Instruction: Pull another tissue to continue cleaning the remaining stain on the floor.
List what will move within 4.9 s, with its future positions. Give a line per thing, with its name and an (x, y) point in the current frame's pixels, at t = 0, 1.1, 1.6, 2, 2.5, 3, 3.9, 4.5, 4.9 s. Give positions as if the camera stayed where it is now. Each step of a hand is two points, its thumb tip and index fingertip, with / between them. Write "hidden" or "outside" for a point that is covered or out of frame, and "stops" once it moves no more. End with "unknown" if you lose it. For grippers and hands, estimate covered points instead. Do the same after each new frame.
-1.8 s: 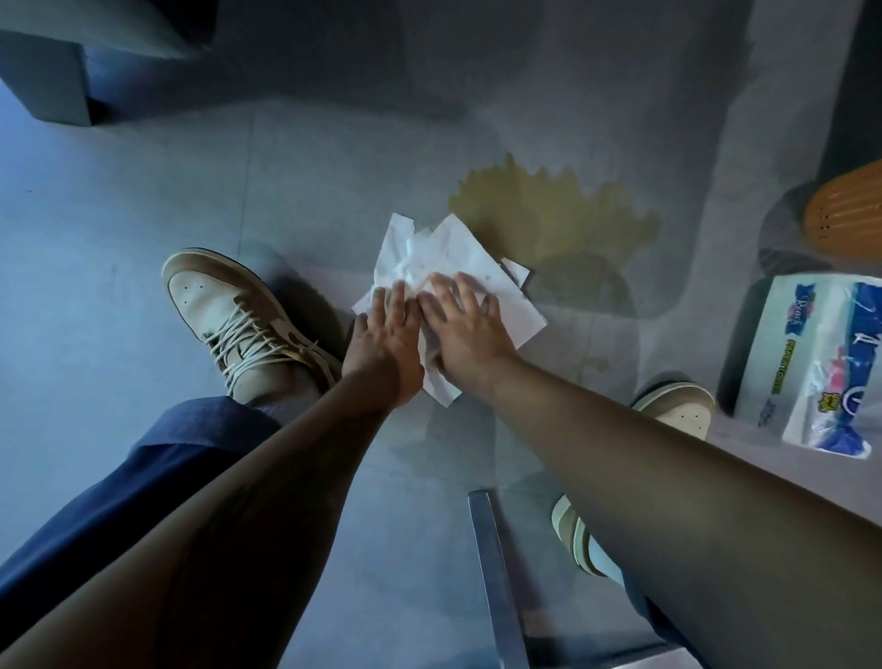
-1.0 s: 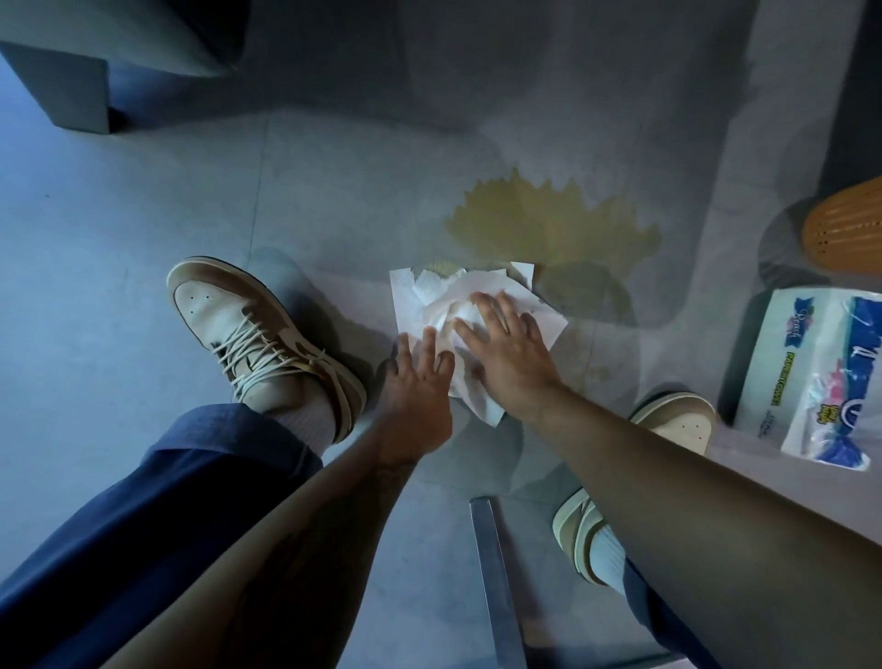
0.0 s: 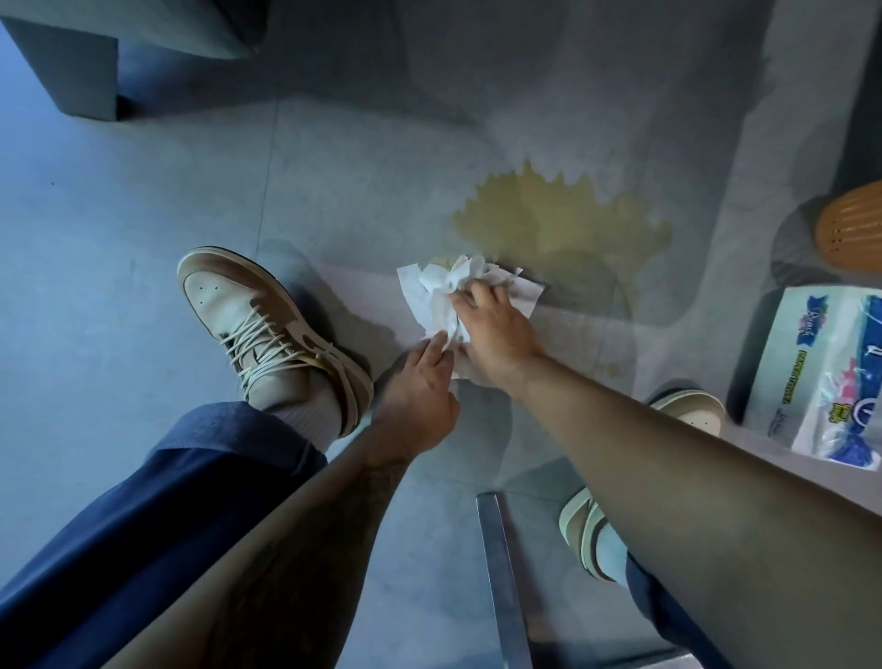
crumpled white tissue: (466, 292) (450, 272) (556, 285) (567, 291) (726, 223) (659, 214) (511, 216) (461, 180) (474, 238)
left hand: (443, 398)/(448, 355) (400, 339)/(394, 279) (413, 334)/(394, 277) (406, 330)/(392, 279) (416, 339)/(398, 276) stops
right hand: (461, 343)/(454, 298) (457, 310)/(450, 301) (541, 315)/(534, 298) (563, 327)/(551, 315) (720, 237)/(739, 218) (653, 239)/(673, 197) (520, 235)/(499, 232) (488, 184)/(471, 169) (491, 238)/(478, 237)

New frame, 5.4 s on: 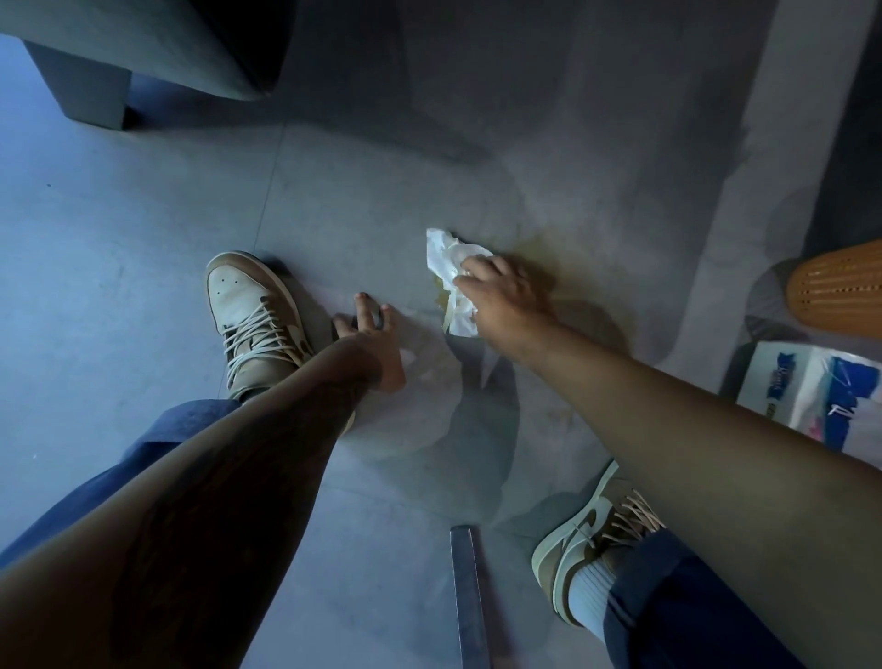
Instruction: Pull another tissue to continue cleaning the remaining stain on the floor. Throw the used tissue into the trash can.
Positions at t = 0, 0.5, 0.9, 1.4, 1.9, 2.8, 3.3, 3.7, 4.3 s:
crumpled white tissue: (455, 276) (450, 260) (455, 287) (547, 264) (529, 300) (736, 254) outside outside outside
blue and white tissue pack: (816, 393) (816, 393) (816, 393) (816, 393) (816, 393) (816, 393) (816, 393) outside (863, 457)
left hand: (402, 370)/(381, 304) (401, 369)/(383, 304) (394, 375)/(385, 306) (393, 367)/(384, 304) (397, 365)/(385, 307) (696, 257)/(683, 219) (826, 287)/(813, 252) (788, 383)/(774, 360) outside
right hand: (480, 306)/(462, 289) (450, 262)/(451, 246) (472, 318)/(464, 316) (553, 271)/(548, 252) (534, 297)/(533, 290) (815, 279)/(839, 274) outside (866, 429)/outside outside

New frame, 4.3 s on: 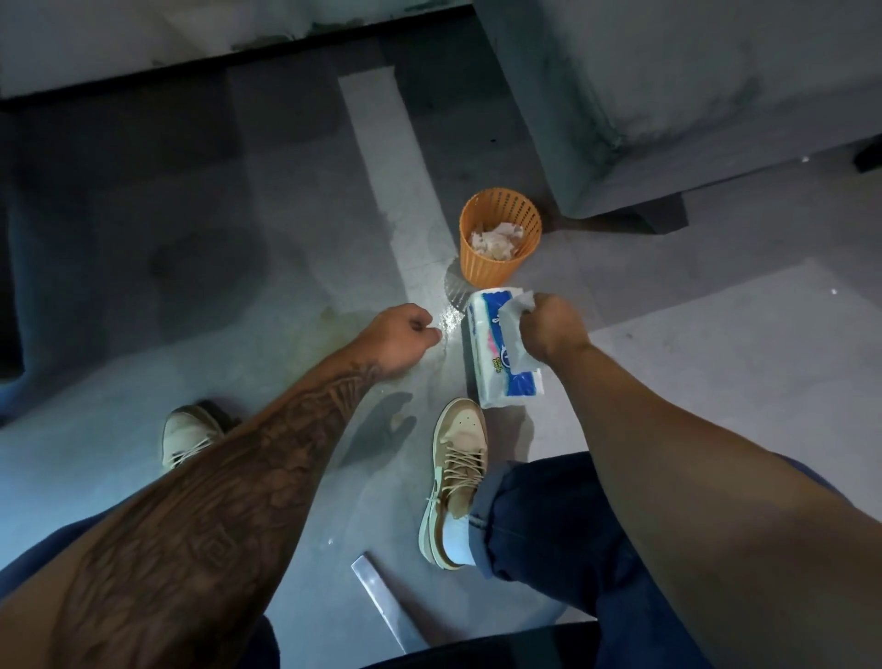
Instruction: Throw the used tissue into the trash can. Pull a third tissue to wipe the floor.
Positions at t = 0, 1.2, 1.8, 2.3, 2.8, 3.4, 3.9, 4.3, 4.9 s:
white paper tissues: (518, 331) (393, 265) (394, 273) (388, 278) (364, 284) (238, 309) (92, 384) (116, 368) (103, 352)
blue and white tissue pack: (503, 348) (503, 348) (503, 348) (515, 347) (483, 342) stops
left hand: (441, 328)/(434, 319) (371, 267)/(384, 271) (375, 274)/(385, 276) (368, 280)/(378, 283) (344, 286)/(354, 286) (227, 313)/(253, 310) (104, 385)/(138, 382) (92, 358)/(141, 365) (95, 345)/(142, 356)
right hand: (530, 309)/(529, 304) (489, 357)/(509, 357) (538, 330)/(531, 343) (560, 306)/(552, 313) (570, 275)/(556, 276) (263, 278)/(241, 256) (97, 395)/(77, 368) (140, 326)/(157, 350) (97, 380)/(104, 351)

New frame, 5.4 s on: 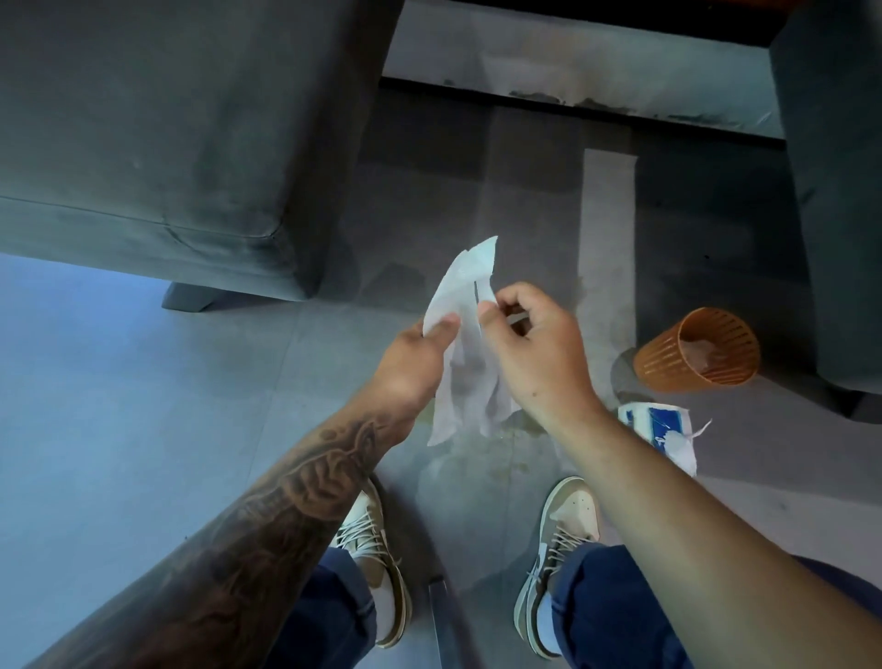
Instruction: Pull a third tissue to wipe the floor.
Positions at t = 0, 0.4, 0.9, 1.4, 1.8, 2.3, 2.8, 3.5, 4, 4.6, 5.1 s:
white paper tissues: (469, 338) (455, 342) (471, 332) (478, 367) (490, 473) (516, 425) (512, 404) (517, 387) (533, 371) (506, 356) (418, 393)
left hand: (450, 314)/(473, 329) (423, 304)/(481, 332) (473, 320)/(487, 335) (442, 366)/(449, 365) (452, 467)/(449, 474) (472, 356)/(461, 337) (452, 375)/(448, 346) (413, 388)/(425, 349) (410, 389)/(425, 349) (409, 388)/(422, 347) (373, 377)/(399, 350)
right hand: (487, 302)/(490, 321) (453, 331)/(466, 354) (483, 326)/(455, 306) (512, 358)/(496, 361) (519, 471)/(523, 467) (546, 415)/(582, 401) (491, 415)/(513, 382) (488, 392)/(515, 365) (510, 375)/(525, 354) (495, 357)/(498, 341) (401, 419)/(395, 393)

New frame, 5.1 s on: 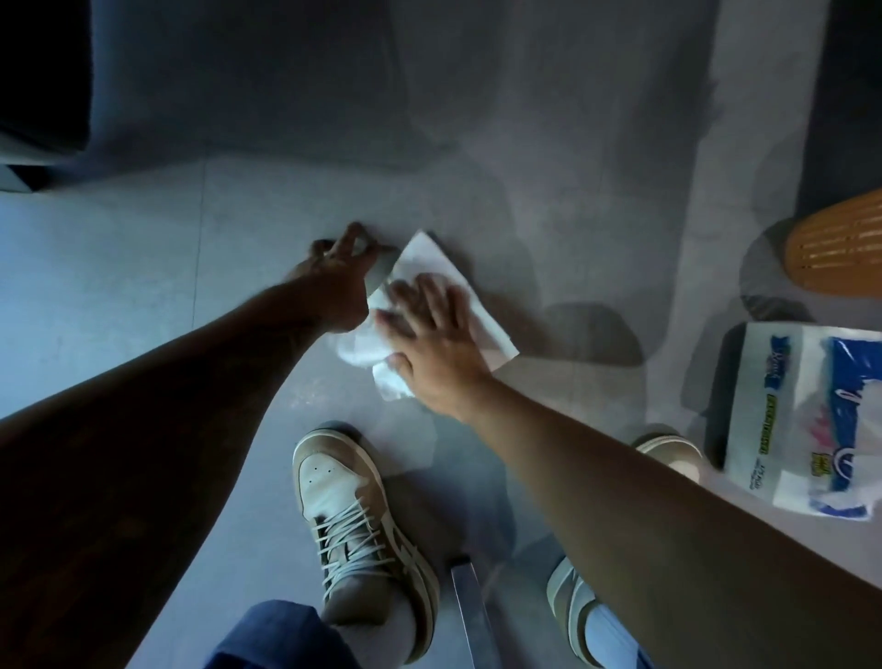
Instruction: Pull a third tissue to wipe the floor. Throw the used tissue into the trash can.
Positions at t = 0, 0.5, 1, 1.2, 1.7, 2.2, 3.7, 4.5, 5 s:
white paper tissues: (422, 314) (525, 267) (468, 321) (508, 297) (526, 297) (497, 298) (788, 238) outside outside
blue and white tissue pack: (806, 418) (806, 418) (806, 418) (806, 418) (806, 418) (806, 418) (806, 418) (806, 418) outside
left hand: (343, 296)/(384, 245) (326, 283)/(387, 226) (307, 278)/(373, 223) (309, 282)/(375, 227) (518, 380)/(505, 371) (497, 327)/(498, 316) outside outside outside
right hand: (396, 357)/(384, 315) (486, 284)/(496, 236) (450, 353)/(434, 318) (520, 302)/(507, 278) (544, 300)/(542, 300) (504, 324)/(499, 321) (840, 299)/(872, 282) outside outside

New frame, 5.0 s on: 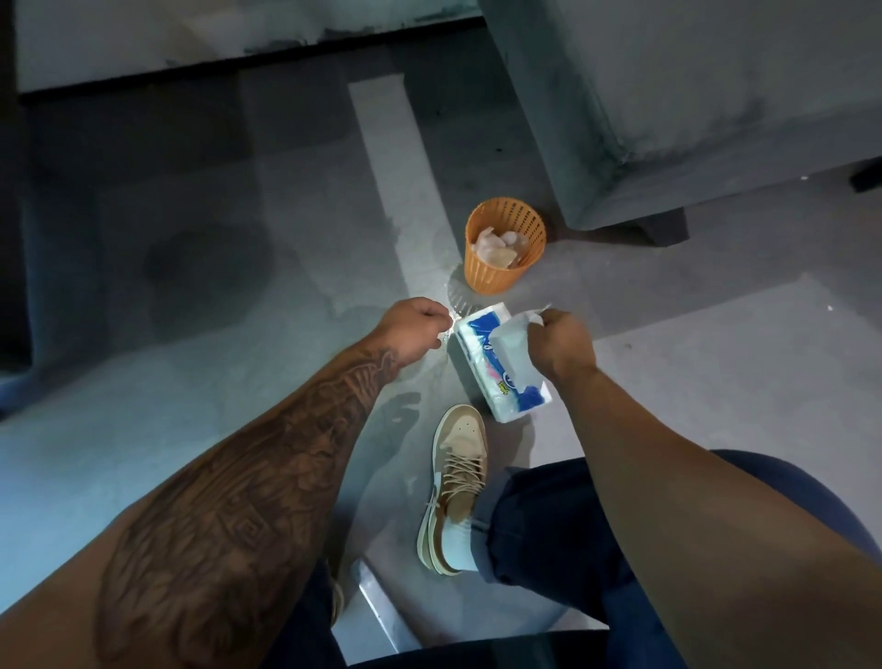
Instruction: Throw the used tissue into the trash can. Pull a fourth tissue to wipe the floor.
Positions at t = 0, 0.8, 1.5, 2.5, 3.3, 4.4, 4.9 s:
white paper tissues: (518, 348) (469, 280) (379, 290) (382, 304) (308, 332) (288, 406) (297, 384)
left hand: (448, 317)/(451, 314) (411, 270)/(418, 299) (351, 279)/(357, 276) (359, 289)/(365, 287) (266, 292)/(296, 300) (250, 435)/(255, 432) (266, 428)/(258, 391)
right hand: (536, 323)/(534, 324) (498, 242)/(495, 237) (504, 328)/(521, 332) (520, 237)/(506, 228) (368, 316)/(345, 289) (331, 394)/(336, 392) (283, 405)/(284, 369)

